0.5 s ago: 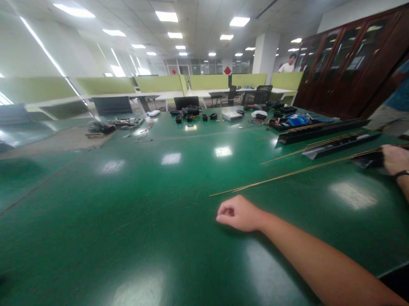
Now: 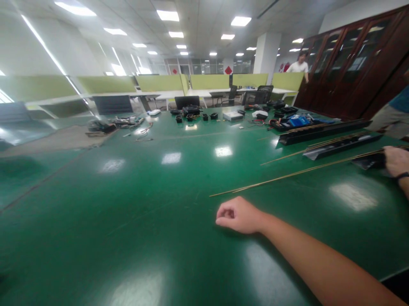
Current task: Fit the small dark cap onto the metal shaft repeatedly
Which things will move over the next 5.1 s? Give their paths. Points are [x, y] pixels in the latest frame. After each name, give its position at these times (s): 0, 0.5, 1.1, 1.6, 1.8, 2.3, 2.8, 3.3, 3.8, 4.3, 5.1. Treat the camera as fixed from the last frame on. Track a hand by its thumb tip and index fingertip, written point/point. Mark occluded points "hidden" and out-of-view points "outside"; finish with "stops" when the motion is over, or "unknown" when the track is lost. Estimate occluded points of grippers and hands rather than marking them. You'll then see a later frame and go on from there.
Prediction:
dark cylindrical part with metal shaft: hidden [137, 227] [205, 213] [207, 214] [207, 213] [208, 215] [208, 215] [209, 215] [209, 215] [209, 215] [204, 212]
small dark cap: hidden hidden [216, 206] [221, 208] [225, 204] [231, 209] [231, 210] [232, 211] [232, 211] [232, 210] [229, 208]
right hand: [217, 224]/[218, 223] [223, 198]/[227, 203] [224, 214]/[218, 205] [222, 221]/[216, 206] [221, 221]/[216, 208] [223, 218]/[218, 204] [223, 219]/[218, 208] [223, 219]/[219, 215] [223, 219]/[222, 216] [223, 218]/[222, 216] [221, 215]/[223, 212]

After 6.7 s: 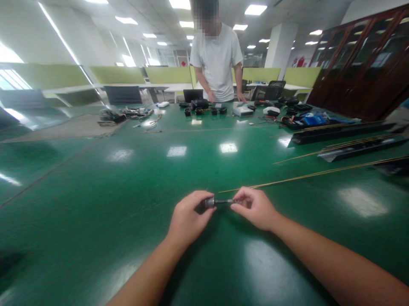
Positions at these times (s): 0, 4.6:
dark cylindrical part with metal shaft: [209, 202] [149, 207]
left hand: [213, 207]/[214, 198] [162, 210]/[155, 200]
right hand: [233, 207]/[235, 204] [226, 222]/[228, 221]

